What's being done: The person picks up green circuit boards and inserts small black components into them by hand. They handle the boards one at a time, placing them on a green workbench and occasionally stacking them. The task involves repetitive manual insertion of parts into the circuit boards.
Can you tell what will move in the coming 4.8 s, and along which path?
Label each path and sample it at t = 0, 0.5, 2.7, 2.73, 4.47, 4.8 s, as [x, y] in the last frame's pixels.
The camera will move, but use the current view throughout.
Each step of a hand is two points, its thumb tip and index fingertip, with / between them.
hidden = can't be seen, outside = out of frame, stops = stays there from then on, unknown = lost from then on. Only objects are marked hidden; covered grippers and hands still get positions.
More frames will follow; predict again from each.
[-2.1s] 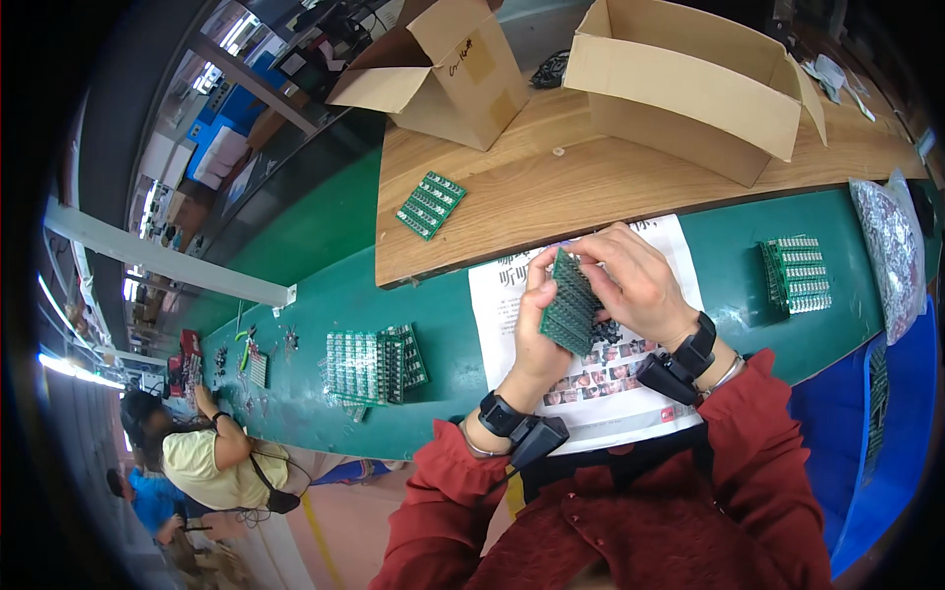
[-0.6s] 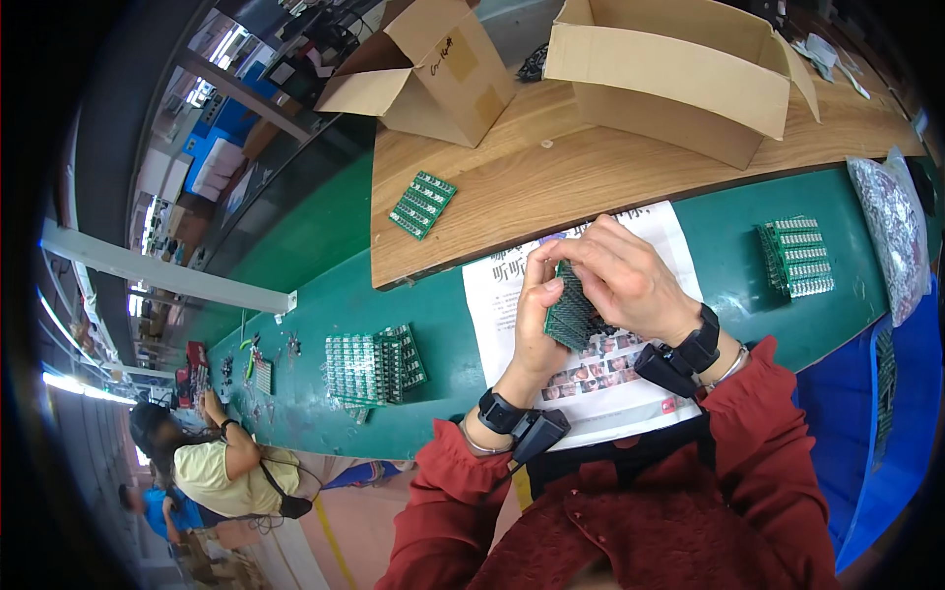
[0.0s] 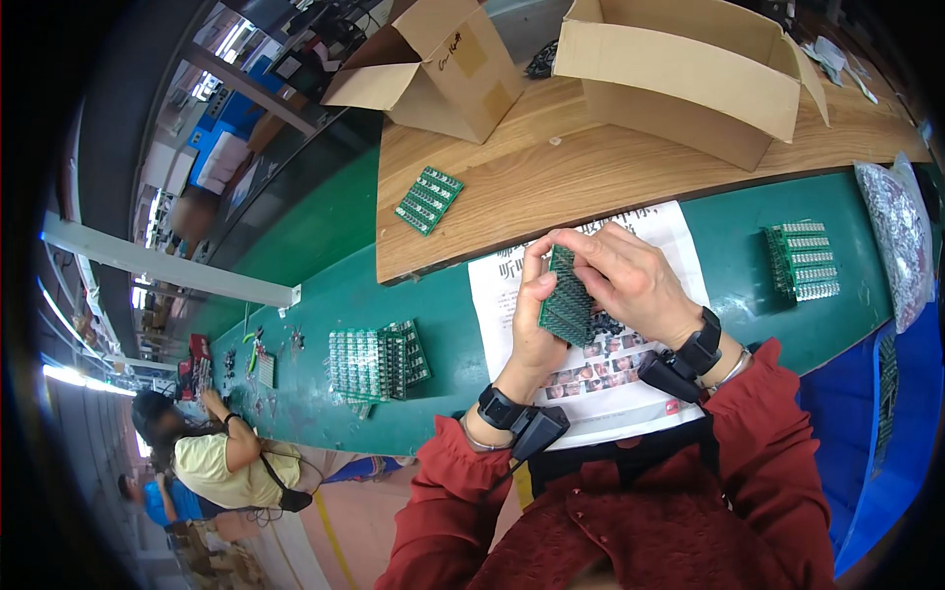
green circuit board: [567, 299] [564, 289] [545, 288] [546, 288] [550, 288] [553, 289]
left hand: [543, 276]/[556, 236] [535, 270]/[558, 233] [505, 268]/[539, 230] [504, 267]/[539, 230] [517, 269]/[535, 231] [522, 268]/[541, 231]
right hand: [587, 272]/[559, 234] [595, 272]/[568, 225] [593, 282]/[575, 226] [592, 283]/[573, 227] [595, 284]/[572, 252] [592, 280]/[564, 255]

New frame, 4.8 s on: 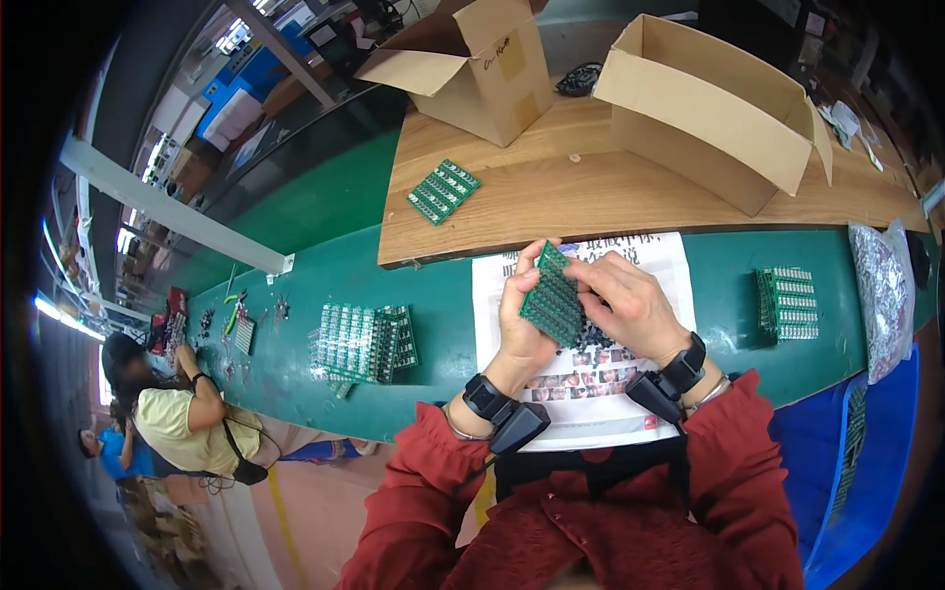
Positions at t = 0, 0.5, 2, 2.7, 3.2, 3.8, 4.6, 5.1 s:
green circuit board: [554, 296] [556, 297] [566, 298] [571, 303] [562, 297] stops
left hand: [528, 271]/[550, 240] [533, 272]/[551, 240] [549, 277]/[566, 243] [559, 279]/[576, 242] [543, 272]/[563, 239] [540, 269]/[557, 237] [538, 273]/[551, 240] [535, 272]/[547, 237]
right hand: [591, 293]/[571, 265] [591, 292]/[569, 263] [596, 282]/[583, 245] [590, 281]/[581, 237] [594, 278]/[586, 238] [576, 287]/[570, 248] [582, 292]/[577, 262] [576, 288]/[563, 251]

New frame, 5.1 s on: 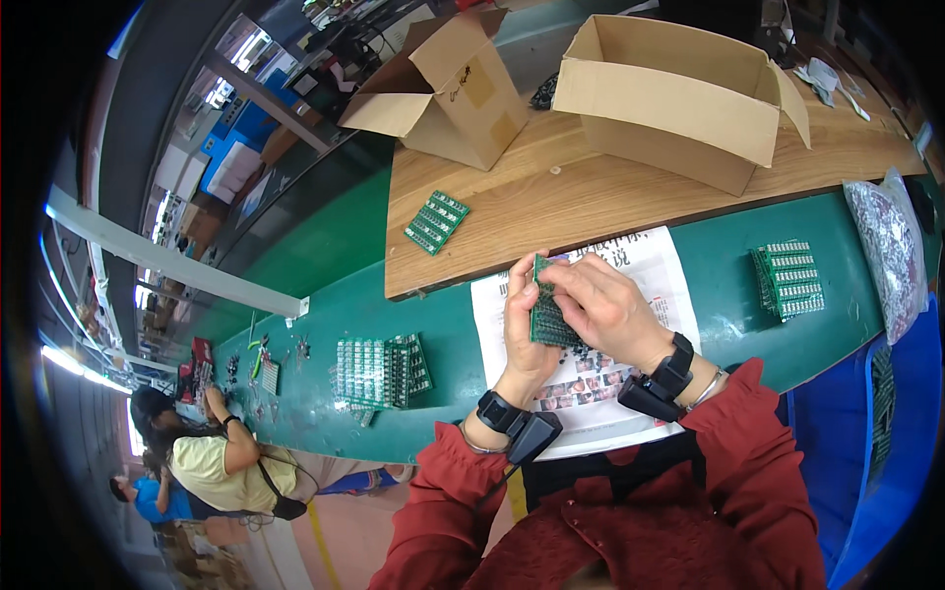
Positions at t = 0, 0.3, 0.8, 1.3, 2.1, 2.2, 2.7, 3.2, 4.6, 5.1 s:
green circuit board: [552, 307] [546, 301] [544, 301] [544, 302] [532, 298] [531, 298] [535, 298] [536, 299] [544, 302] [549, 304]
left hand: [527, 288]/[537, 252] [512, 283]/[528, 249] [509, 284]/[528, 251] [509, 281]/[528, 250] [491, 279]/[516, 248] [489, 278]/[514, 248] [494, 278]/[518, 248] [499, 279]/[521, 250] [509, 281]/[525, 252] [515, 283]/[532, 257]
right hand: [568, 297]/[547, 264] [574, 295]/[555, 254] [575, 297]/[555, 268] [574, 299]/[554, 270] [583, 294]/[563, 269] [582, 294]/[566, 265] [577, 300]/[560, 272] [580, 308]/[559, 283] [574, 310]/[548, 273] [571, 304]/[550, 275]

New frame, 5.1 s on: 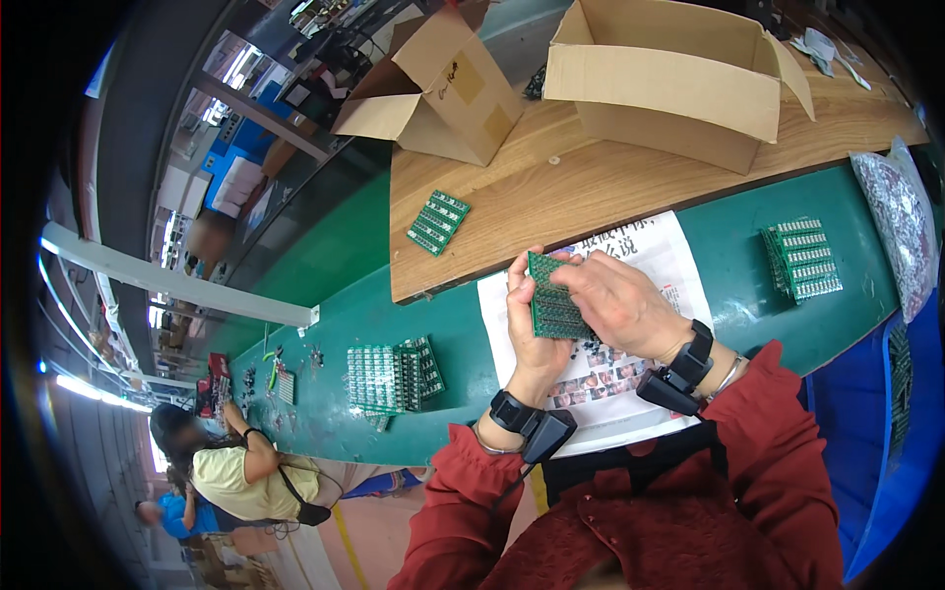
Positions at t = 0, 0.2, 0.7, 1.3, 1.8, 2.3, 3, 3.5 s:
left hand: [521, 279]/[536, 250] [521, 278]/[536, 249] [529, 282]/[542, 248] [531, 280]/[541, 248] [518, 274]/[525, 244] [532, 273]/[541, 243] [501, 267]/[518, 239] [502, 260]/[546, 237]
right hand: [579, 297]/[554, 269] [576, 297]/[550, 260] [574, 304]/[542, 273] [572, 308]/[550, 284] [580, 303]/[556, 281] [570, 301]/[548, 267] [571, 295]/[547, 262] [553, 317]/[537, 270]

